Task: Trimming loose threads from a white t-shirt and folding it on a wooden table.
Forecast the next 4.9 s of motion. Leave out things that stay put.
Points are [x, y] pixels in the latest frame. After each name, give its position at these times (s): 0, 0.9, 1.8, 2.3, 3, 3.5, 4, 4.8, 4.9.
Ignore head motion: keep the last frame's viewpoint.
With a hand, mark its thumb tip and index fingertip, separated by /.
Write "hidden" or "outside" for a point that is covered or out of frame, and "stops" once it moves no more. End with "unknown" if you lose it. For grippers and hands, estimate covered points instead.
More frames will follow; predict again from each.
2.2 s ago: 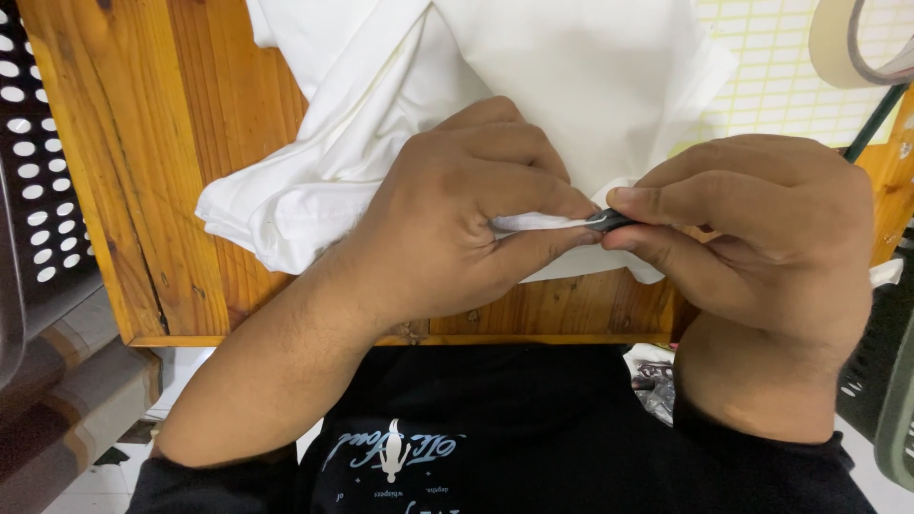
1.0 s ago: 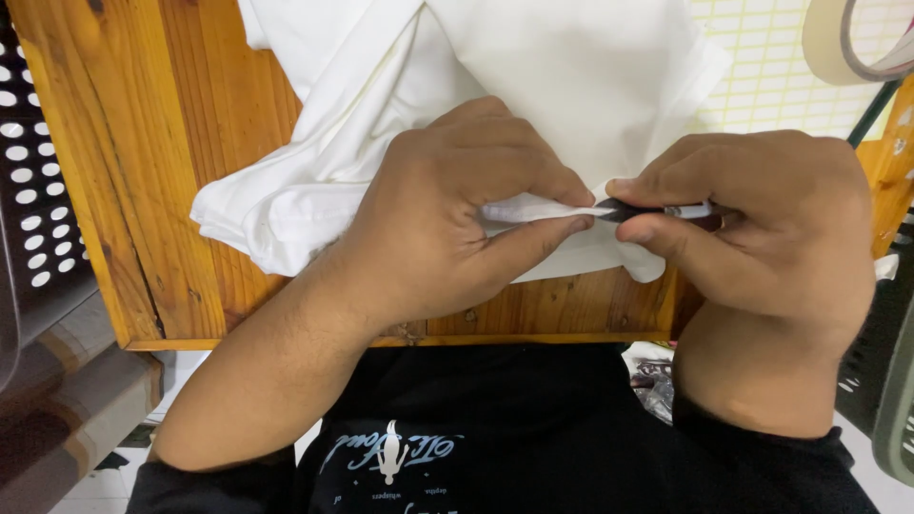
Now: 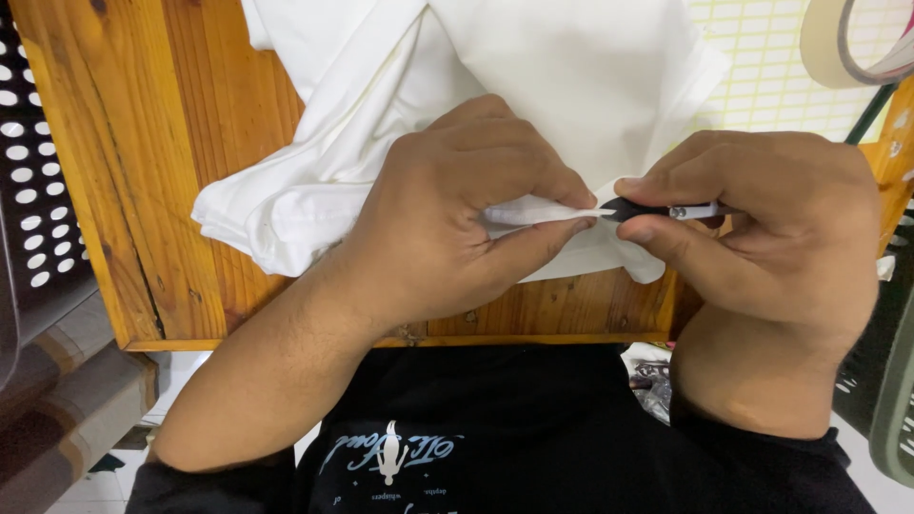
black thread snips: [657, 211] [648, 214] [649, 217] [650, 218] [646, 217] [642, 219] [640, 221] [628, 223] [630, 223]
right hand: [616, 232]/[629, 186] [608, 231]/[626, 189] [609, 237]/[631, 199] [611, 233]/[632, 201] [607, 234]/[627, 196] [603, 235]/[625, 198] [602, 234]/[626, 202] [598, 245]/[626, 209] [598, 244]/[624, 209]

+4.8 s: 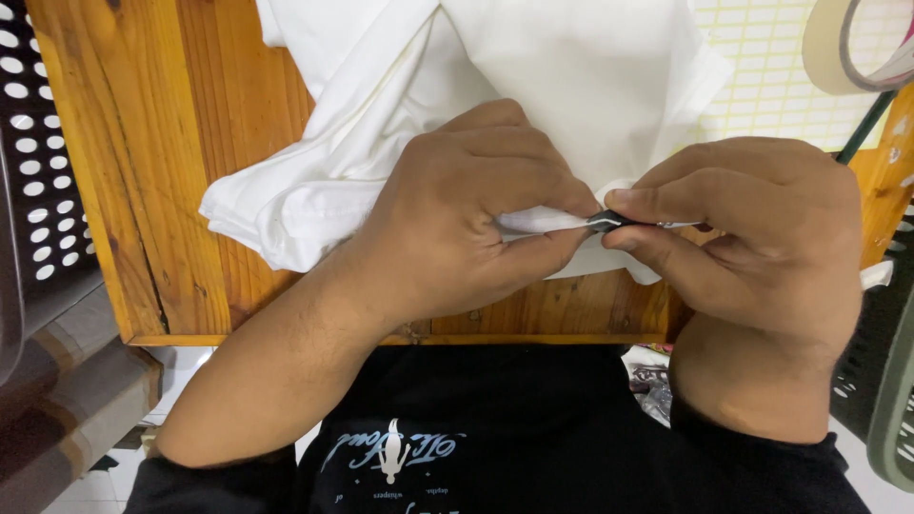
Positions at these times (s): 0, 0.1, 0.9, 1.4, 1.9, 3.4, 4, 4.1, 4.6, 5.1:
white t-shirt: [483, 86] [486, 85] [487, 88] [490, 90] [485, 95] [489, 89] [492, 74] [497, 67] [511, 91] [530, 84]
black thread snips: [634, 221] [636, 221] [640, 221] [713, 219] [711, 230] [754, 222] [721, 193] [713, 199] [750, 186] [748, 182]
left hand: [600, 216]/[592, 222] [603, 219]/[593, 219] [602, 223]/[597, 223] [603, 227]/[592, 209] [593, 220]/[574, 203] [567, 202]/[612, 198] [501, 209]/[592, 180] [486, 212]/[587, 173] [560, 209]/[526, 220] [567, 218]/[560, 217]
right hand: [603, 243]/[631, 208] [603, 242]/[629, 208] [608, 242]/[633, 203] [594, 246]/[615, 197] [595, 223]/[612, 210] [638, 199]/[636, 201] [627, 242]/[622, 170] [635, 253]/[628, 192] [669, 228]/[667, 191] [685, 228]/[664, 178]

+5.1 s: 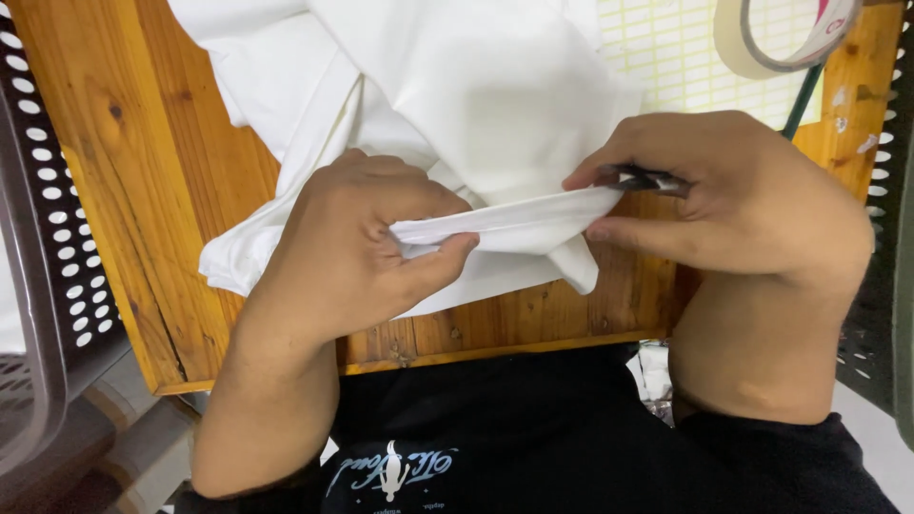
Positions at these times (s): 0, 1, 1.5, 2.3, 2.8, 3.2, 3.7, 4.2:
white t-shirt: [431, 128] [409, 140] [415, 131] [424, 138] [424, 139] [443, 111] [425, 111] [413, 113]
black thread snips: [646, 180] [632, 185] [648, 164] [690, 138] [727, 130] [732, 134] [629, 172] [635, 157]
right hand: [601, 229]/[575, 187] [590, 210]/[577, 198] [585, 196]/[574, 167] [620, 130]/[618, 131] [650, 113]/[661, 72] [642, 119]/[688, 80] [556, 176]/[577, 135] [553, 185]/[578, 111]

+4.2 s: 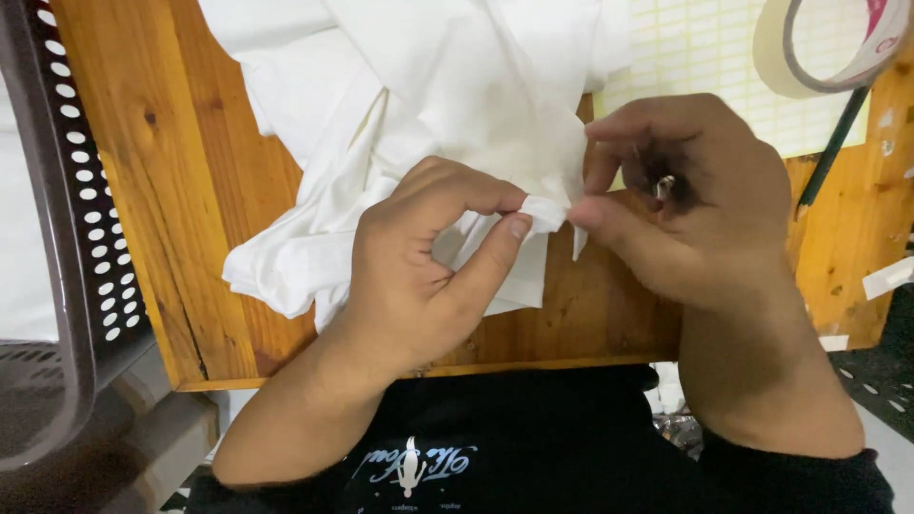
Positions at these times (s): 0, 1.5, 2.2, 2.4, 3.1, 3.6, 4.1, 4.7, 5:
white t-shirt: [436, 136] [404, 146] [413, 144] [411, 136] [440, 154] [451, 90] [438, 108] [417, 114] [419, 106]
black thread snips: [664, 187] [540, 216] [638, 158] [695, 145] [699, 161] [659, 192] [650, 216] [662, 243] [654, 240]
left hand: [520, 217]/[521, 214] [500, 228]/[500, 224] [496, 222]/[498, 216] [474, 202]/[469, 188] [398, 151]/[396, 137] [415, 200]/[440, 157] [537, 240]/[533, 251] [528, 246]/[534, 252] [530, 242]/[538, 254]
right hand: [576, 212]/[605, 136] [531, 217]/[554, 204] [632, 163]/[665, 125] [575, 225]/[643, 127] [600, 193]/[611, 133] [582, 226]/[578, 145] [563, 234]/[560, 184] [551, 242]/[562, 238] [552, 240]/[556, 234]

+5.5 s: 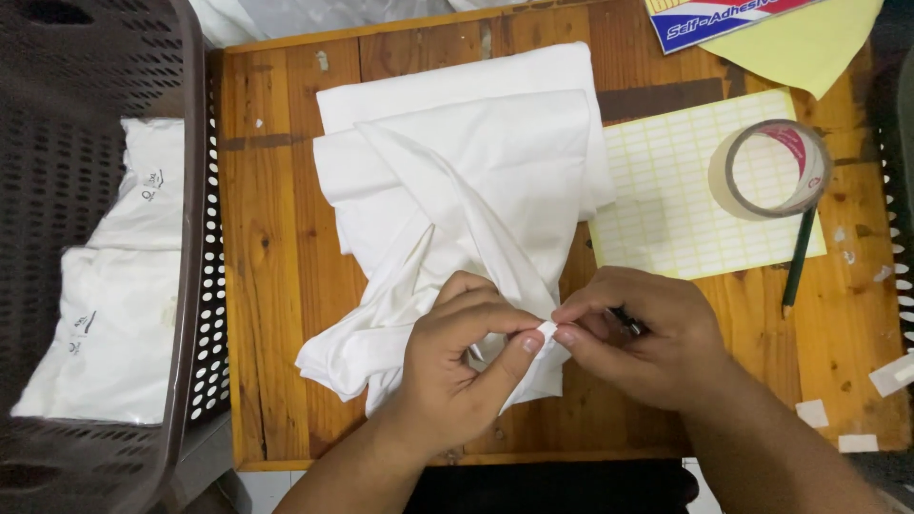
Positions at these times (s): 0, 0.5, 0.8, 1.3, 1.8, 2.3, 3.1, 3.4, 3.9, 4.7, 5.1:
black thread snips: [626, 321] [627, 319] [623, 320] [588, 335] [581, 324] [579, 326] [576, 325] [577, 323] [627, 308] [614, 298] [675, 267]
left hand: [541, 334]/[545, 337] [557, 347]/[548, 328] [548, 337]/[541, 317] [525, 320]/[524, 305] [529, 324]/[528, 314] [528, 323]/[530, 316] [531, 324]/[530, 317] [532, 325]/[530, 314] [520, 318]/[522, 307] [507, 314]/[499, 287] [509, 360]/[537, 349]
right hand: [558, 331]/[558, 320] [558, 329]/[561, 319] [558, 327]/[560, 318] [562, 353]/[575, 311] [554, 334]/[566, 313] [551, 335]/[567, 314] [548, 335]/[565, 313] [550, 332]/[562, 312] [568, 319]/[576, 274] [566, 379]/[569, 281] [651, 276]/[644, 267]

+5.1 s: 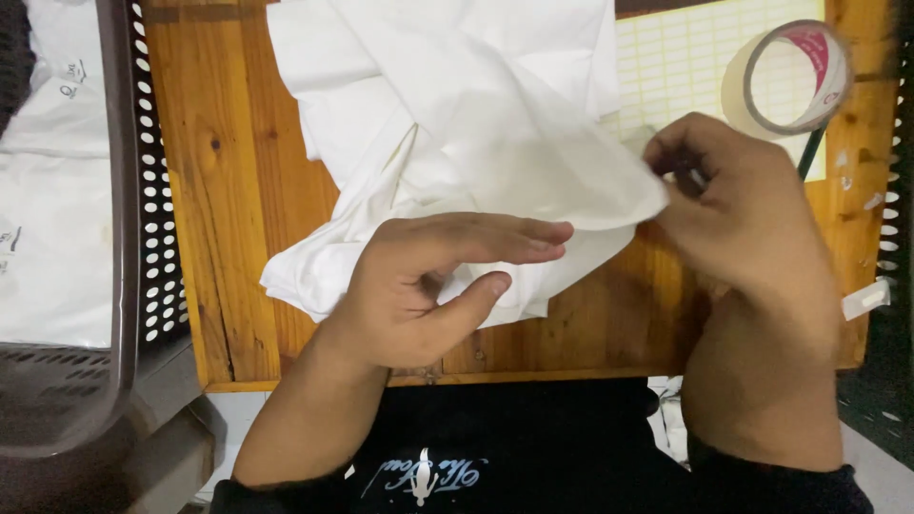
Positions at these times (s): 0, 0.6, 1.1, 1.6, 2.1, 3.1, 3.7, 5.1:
white t-shirt: [457, 157] [455, 159] [447, 188] [461, 175] [494, 178] [435, 195] [535, 220] [664, 150]
black thread snips: [688, 174] [652, 140] [774, 103] [756, 90] [866, 73] [794, 87] stops
left hand: [507, 266]/[542, 251] [435, 261]/[440, 189] [366, 343]/[386, 326] [444, 186]/[432, 207] [452, 180]/[454, 184] [297, 276]/[264, 232] [448, 326]/[435, 296] [626, 251]/[633, 212]
right hand: [656, 189]/[649, 179] [617, 163]/[630, 161] [702, 121]/[725, 109] [691, 101]/[713, 82] [891, 97]/outside [600, 152]/[626, 71] [840, 65]/outside [598, 339]/[577, 329]

